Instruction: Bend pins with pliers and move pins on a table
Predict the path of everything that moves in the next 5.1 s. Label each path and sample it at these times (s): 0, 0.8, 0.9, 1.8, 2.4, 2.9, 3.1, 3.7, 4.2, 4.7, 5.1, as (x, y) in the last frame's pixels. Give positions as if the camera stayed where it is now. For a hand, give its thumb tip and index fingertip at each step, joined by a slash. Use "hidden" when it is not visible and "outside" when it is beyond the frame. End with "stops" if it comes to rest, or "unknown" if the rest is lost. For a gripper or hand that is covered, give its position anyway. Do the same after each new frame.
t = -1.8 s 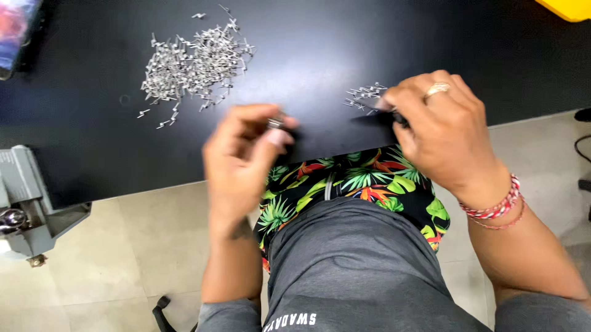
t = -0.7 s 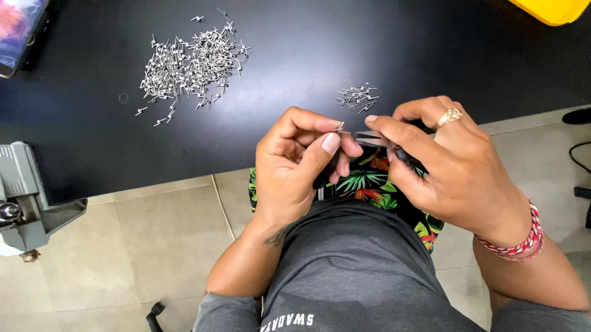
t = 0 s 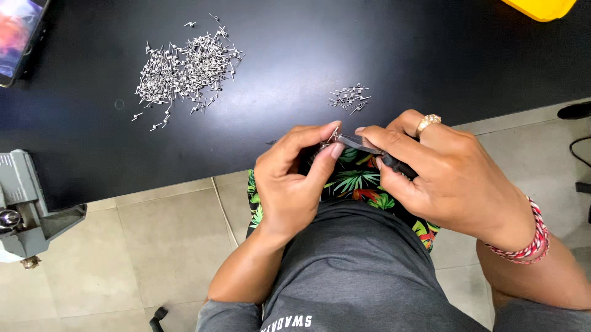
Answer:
black-handled pliers: (379, 154) (382, 162) (382, 164) (368, 95) (407, 109) (402, 124) (383, 139) (376, 141) (370, 155) (376, 160) (387, 153)
black-handled pin holder tool: (312, 155) (314, 167) (315, 169) (204, 135) (331, 148) (314, 155) (309, 163) (304, 145) (307, 165) (312, 185) (316, 171)
small silver pin: (335, 134) (338, 146) (338, 149) hidden hidden hidden hidden hidden hidden hidden hidden
small silver pin: hidden hidden hidden hidden (362, 128) (331, 121) (322, 123) (329, 122) (323, 140) (330, 150) (328, 141)
left hand: (338, 146)/(334, 129) (341, 160)/(331, 146) (336, 162)/(331, 159) (220, 117)/(205, 80) (352, 140)/(348, 120) (325, 129)/(327, 123) (316, 130)/(317, 125) (329, 135)/(329, 117) (314, 133)/(318, 143) (326, 164)/(314, 162) (325, 146)/(321, 125)
right hand: (387, 158)/(363, 134) (386, 165)/(367, 145) (385, 167)/(363, 150) (381, 90)/(361, 91) (366, 129)/(386, 116) (381, 135)/(371, 111) (383, 138)/(359, 119) (380, 146)/(359, 124) (376, 157)/(353, 142) (380, 157)/(354, 150) (386, 151)/(367, 136)

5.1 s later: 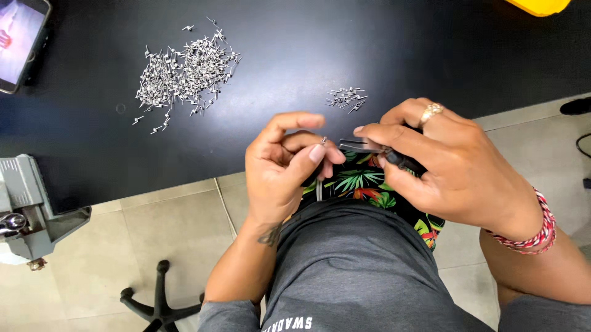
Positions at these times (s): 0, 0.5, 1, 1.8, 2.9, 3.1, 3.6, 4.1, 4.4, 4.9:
black-handled pliers: (383, 151) (370, 165) (397, 101) (395, 89) (428, 102) (404, 121) (383, 139) (376, 142) (374, 148) (377, 154)
black-handled pin holder tool: (313, 171) (296, 174) (182, 116) (316, 146) (332, 148) (331, 151) (311, 164) (306, 148) (304, 152) (306, 166)
small silver pin: (324, 141) (325, 160) hidden hidden hidden hidden hidden hidden hidden hidden
small silver pin: hidden hidden hidden hidden hidden (365, 133) (325, 124) (331, 123) (328, 130) (332, 139)
left hand: (321, 146)/(318, 125) (319, 164)/(318, 160) (198, 84)/(187, 96) (334, 140)/(343, 127) (354, 139)/(358, 130) (358, 139)/(358, 135) (318, 131)/(321, 126) (332, 140)/(332, 120) (331, 143)/(318, 131) (332, 150)/(326, 142)
right hand: (382, 150)/(362, 135) (375, 162)/(349, 148) (399, 106)/(388, 98) (402, 92)/(389, 84) (385, 114)/(405, 107) (369, 128)/(386, 126) (383, 135)/(362, 120) (378, 144)/(353, 127) (376, 152)/(357, 130) (380, 152)/(359, 138)

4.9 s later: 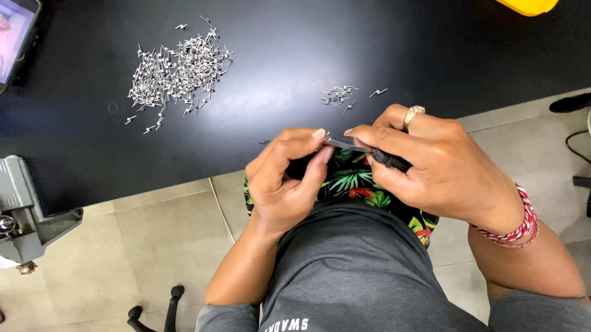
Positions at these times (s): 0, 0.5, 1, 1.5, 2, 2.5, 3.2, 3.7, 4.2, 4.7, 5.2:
black-handled pliers: (372, 152) (385, 143) (388, 105) (402, 111) (380, 133) (366, 142) (374, 147) (376, 154) (370, 168) (386, 149) (353, 176)
black-handled pin holder tool: (301, 164) (299, 167) (183, 135) (322, 154) (308, 164) (305, 169) (301, 155) (301, 162) (311, 185) (294, 175) (280, 182)
small silver pin: (327, 137) (306, 139) hidden hidden hidden hidden hidden hidden hidden hidden hidden
small silver pin: (379, 92) (379, 92) (367, 114) (356, 137) (325, 128) (324, 128) (325, 127) (328, 141) (327, 162) (303, 150) (313, 178)
left hand: (327, 148)/(321, 140) (298, 147)/(299, 143) (189, 121)/(166, 73) (343, 147)/(346, 140) (317, 136)/(320, 131) (312, 137)/(315, 134) (323, 143)/(315, 127) (328, 156)/(323, 149) (319, 156)/(326, 145) (295, 153)/(298, 149) (307, 179)/(303, 175)
right hand: (375, 150)/(354, 136) (381, 144)/(365, 131) (398, 93)/(381, 101) (358, 138)/(380, 119) (364, 145)/(355, 117) (362, 140)/(343, 125) (374, 155)/(355, 128) (375, 153)/(351, 142) (373, 161)/(350, 157) (388, 150)/(375, 139) (358, 173)/(337, 155)

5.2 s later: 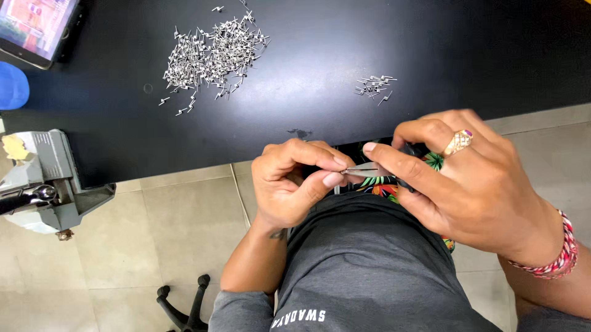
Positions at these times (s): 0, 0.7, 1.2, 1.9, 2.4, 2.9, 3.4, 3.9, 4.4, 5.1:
black-handled pliers: (388, 172) (447, 112) (382, 105) (415, 128) (421, 120) (391, 137) (399, 143) (401, 144) (403, 151) (402, 156)
black-handled pin holder tool: (312, 172) (202, 121) (306, 130) (348, 149) (332, 148) (328, 163) (323, 148) (325, 147) (326, 156) (330, 173)
small silver pin: hidden hidden hidden (382, 132) (366, 128) (346, 123) (351, 121) (351, 124) (353, 134) (344, 149)
left hand: (340, 172)/(337, 167) (218, 87)/(206, 88) (318, 130)/(320, 112) (373, 143)/(362, 122) (356, 136)/(361, 127) (336, 131)/(339, 128) (350, 133)/(347, 116) (349, 136)/(346, 123) (355, 147)/(345, 137) (335, 156)/(337, 148)
right hand: (392, 169)/(373, 149) (445, 114)/(438, 100) (408, 100)/(382, 99) (389, 128)/(393, 118) (396, 129)/(395, 110) (387, 134)/(370, 119) (406, 147)/(381, 125) (405, 152)/(385, 128) (406, 152)/(385, 141) (410, 153)/(390, 146)

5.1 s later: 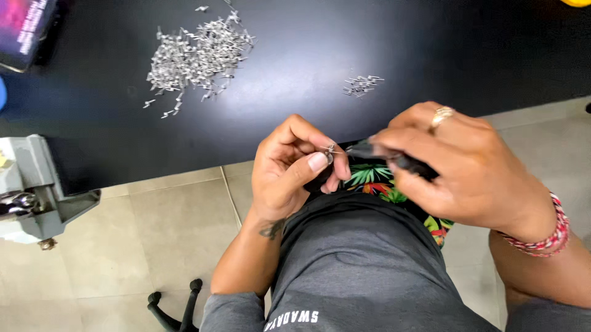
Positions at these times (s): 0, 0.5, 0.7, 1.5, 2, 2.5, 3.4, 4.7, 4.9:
black-handled pliers: (390, 155) (391, 89) (378, 93) (408, 120) (391, 134) (389, 139) (391, 148) (386, 177) (414, 131)
black-handled pin holder tool: (319, 174) (210, 137) (247, 133) (334, 153) (320, 159) (318, 144) (319, 155) (301, 179) (261, 165)
small silver pin: hidden hidden hidden (371, 133) (337, 119) (343, 119) (345, 129) (340, 175) hidden
left hand: (323, 157)/(325, 148) (223, 121)/(190, 70) (258, 128)/(251, 99) (361, 140)/(353, 129) (329, 126)/(332, 123) (343, 137)/(347, 116) (348, 146)/(337, 129) (335, 173)/(333, 171) (295, 152)/(293, 156)
right hand: (398, 152)/(378, 145) (399, 89)/(382, 85) (396, 85)/(374, 88) (376, 129)/(383, 118) (391, 134)/(369, 116) (391, 143)/(365, 127) (394, 152)/(374, 134) (386, 168)/(367, 156) (413, 130)/(409, 128)

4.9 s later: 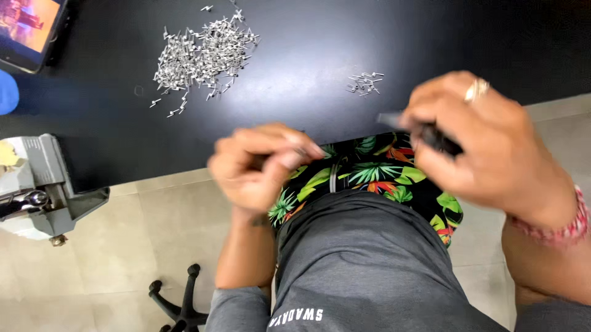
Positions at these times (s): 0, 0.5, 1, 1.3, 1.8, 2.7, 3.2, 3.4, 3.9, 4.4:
black-handled pliers: (417, 128) (372, 85) (417, 104) (413, 120) (393, 132) (400, 144) (389, 164) (392, 159) (395, 158) (382, 169)
black-handled pin holder tool: (263, 162) (236, 116) (338, 140) (330, 154) (327, 160) (323, 153) (324, 181) (328, 173) (302, 169) (286, 182)
small silver pin: hidden hidden (374, 123) (351, 116) (348, 117) (350, 132) (342, 159) (344, 151) (333, 158) (321, 187)
left hand: (298, 149)/(295, 153) (251, 100)/(252, 91) (365, 130)/(364, 126) (345, 123)/(346, 119) (340, 126)/(343, 120) (347, 145)/(342, 132) (332, 151)/(350, 136) (334, 154)/(337, 150) (328, 162)/(323, 155) (317, 179)/(318, 174)
right hand: (417, 127)/(412, 125) (386, 76)/(368, 80) (378, 118)/(391, 111) (391, 124)/(384, 109) (392, 130)/(367, 117) (398, 140)/(375, 134) (394, 157)/(369, 151) (400, 150)/(377, 145) (398, 150)/(372, 133) (386, 158)/(364, 149)

